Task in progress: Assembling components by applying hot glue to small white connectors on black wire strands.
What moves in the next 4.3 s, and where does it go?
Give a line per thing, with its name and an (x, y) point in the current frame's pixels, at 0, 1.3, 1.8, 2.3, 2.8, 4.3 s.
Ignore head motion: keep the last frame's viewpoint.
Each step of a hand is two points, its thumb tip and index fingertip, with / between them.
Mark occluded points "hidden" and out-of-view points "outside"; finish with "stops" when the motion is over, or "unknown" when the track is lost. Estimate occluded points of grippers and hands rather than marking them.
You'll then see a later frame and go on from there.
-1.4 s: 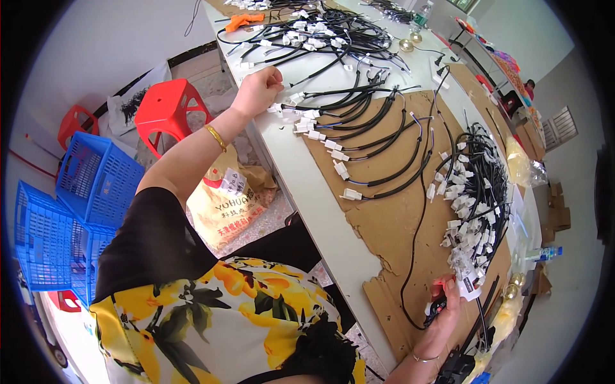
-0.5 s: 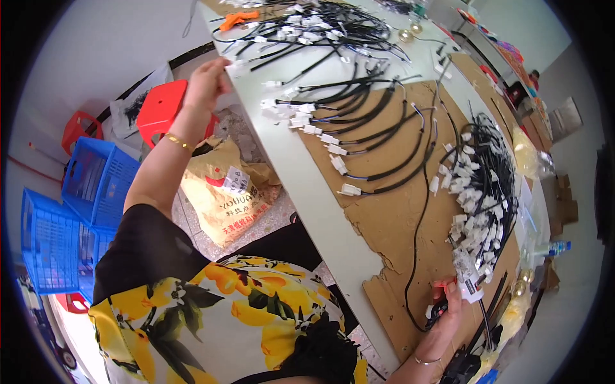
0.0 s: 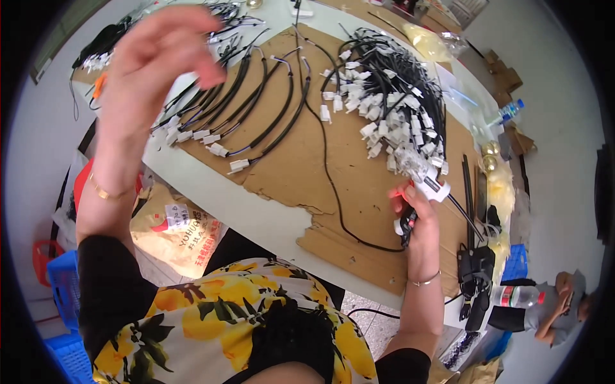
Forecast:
white hot glue gun: (426, 180) (451, 179) (465, 178) (467, 181) (471, 184) (494, 148)
black wire with white connector: hidden hidden hidden hidden (393, 145) (438, 153)
right hand: (409, 189)/(405, 187) (435, 182)/(433, 180) (455, 179)/(457, 175) (451, 185)/(451, 182) (454, 190)/(457, 179) (477, 147)/(464, 142)

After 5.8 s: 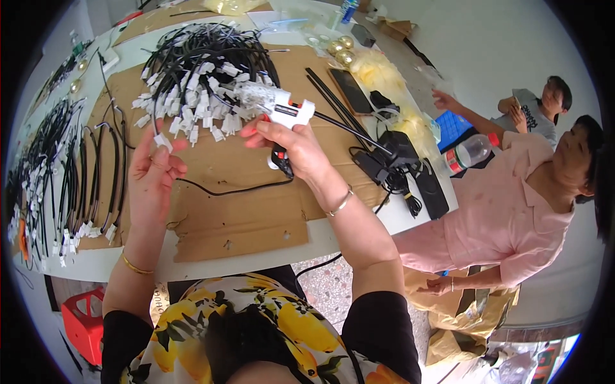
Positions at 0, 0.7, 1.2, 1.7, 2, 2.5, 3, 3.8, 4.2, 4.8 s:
white hot glue gun: (280, 108) (275, 127) (253, 155) (254, 153) (255, 156) (256, 157) (257, 157) (256, 157) (256, 156) (258, 151)
black wire with white connector: (158, 96) (186, 90) (208, 97) (207, 95) (205, 96) (203, 96) (206, 97) (215, 104) (218, 98) (212, 97)
left hand: (162, 148)/(161, 122) (181, 157)/(183, 145) (189, 164)/(185, 152) (192, 162)/(190, 152) (192, 163)/(192, 153) (191, 162)/(192, 152) (192, 163)/(192, 153) (183, 161)/(182, 152) (189, 163)/(188, 153) (181, 156)/(188, 147)
right hand: (262, 124)/(255, 120) (260, 152)/(254, 143) (237, 180)/(238, 160) (237, 181)/(241, 161) (240, 183)/(240, 167) (241, 182)/(246, 170) (244, 180)/(250, 170) (242, 182)/(248, 167) (244, 179)/(249, 167) (243, 177)/(249, 166)

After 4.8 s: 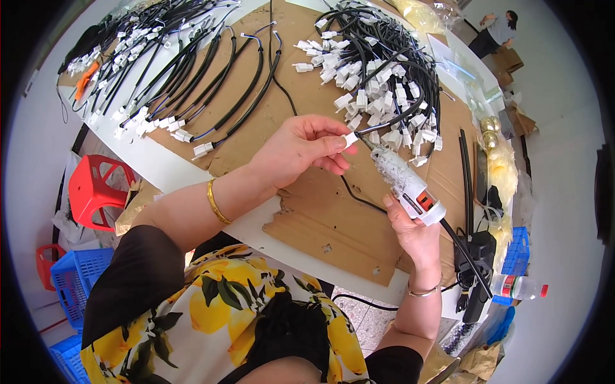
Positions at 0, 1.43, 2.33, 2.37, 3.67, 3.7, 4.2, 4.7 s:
left hand: (342, 140)/(349, 134) (341, 152)/(342, 135) (338, 151)/(336, 127) (338, 151)/(336, 127) (335, 147)/(336, 135) stops

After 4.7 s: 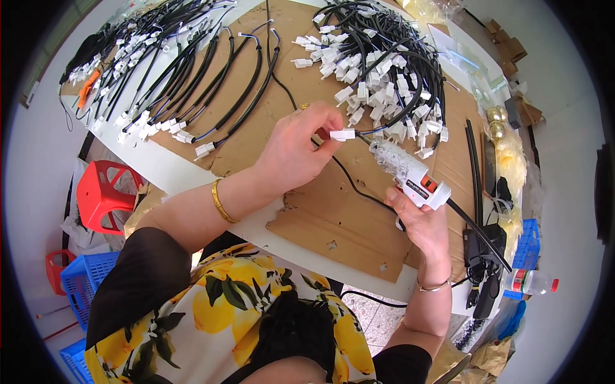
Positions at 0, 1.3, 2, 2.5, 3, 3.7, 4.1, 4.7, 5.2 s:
white hot glue gun: (414, 178) (417, 178) (420, 177) (420, 175) (421, 174) (425, 172) (422, 175) (418, 176) (415, 177)
black wire with white connector: (406, 110) (408, 108) (406, 102) (405, 98) (404, 97) (401, 95) (404, 105) stops

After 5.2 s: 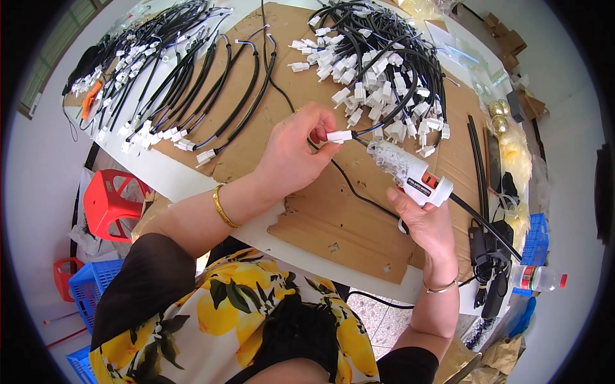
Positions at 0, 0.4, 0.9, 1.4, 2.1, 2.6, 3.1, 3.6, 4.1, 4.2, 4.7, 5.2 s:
white hot glue gun: (415, 176) (415, 174) (418, 174) (420, 174) (416, 174) (424, 171) (470, 169) (483, 166) (469, 156) (472, 156) (470, 162) (464, 156)
black wire with white connector: (401, 106) (402, 104) (403, 100) (400, 97) (394, 94) (390, 91) (407, 95) (383, 43) hidden hidden hidden hidden
right hand: (388, 194)/(397, 189) (390, 192)/(399, 188) (392, 189)/(401, 186) (394, 189)/(402, 187) (392, 189)/(399, 185) (398, 188)/(404, 180) (452, 181)/(447, 191) (466, 176)/(460, 179) (459, 168)/(454, 178) (461, 168)/(457, 178) (459, 173)/(455, 184) (455, 167)/(451, 177)

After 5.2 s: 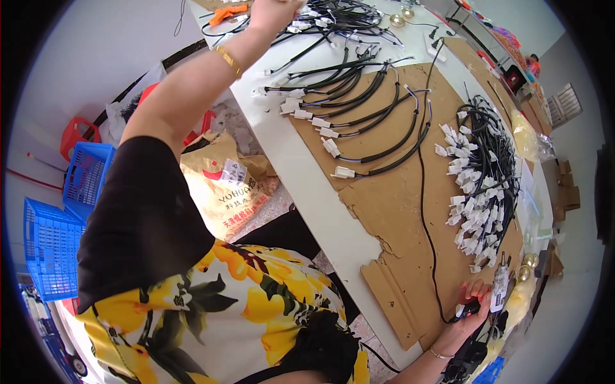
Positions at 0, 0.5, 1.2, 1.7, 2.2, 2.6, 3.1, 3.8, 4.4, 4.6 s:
black wire with white connector: hidden hidden hidden hidden hidden hidden hidden (530, 132) (494, 183) (503, 178)
left hand: outside (269, 49)/(262, 45) (264, 60)/(255, 53) (259, 65)/(256, 54) (284, 30)/(283, 23) (431, 98)/(435, 93) (463, 108)/(463, 106) (524, 119)/(521, 116) (479, 207)/(474, 210) (488, 194)/(484, 197)
right hand: (490, 293)/(481, 298) (489, 293)/(481, 296) (483, 296)/(478, 298) (483, 295)/(476, 298) (481, 293)/(477, 286) (484, 292)/(477, 292) (482, 289)/(474, 287) (486, 292)/(480, 288) (502, 289)/(495, 288) (499, 293)/(493, 290)

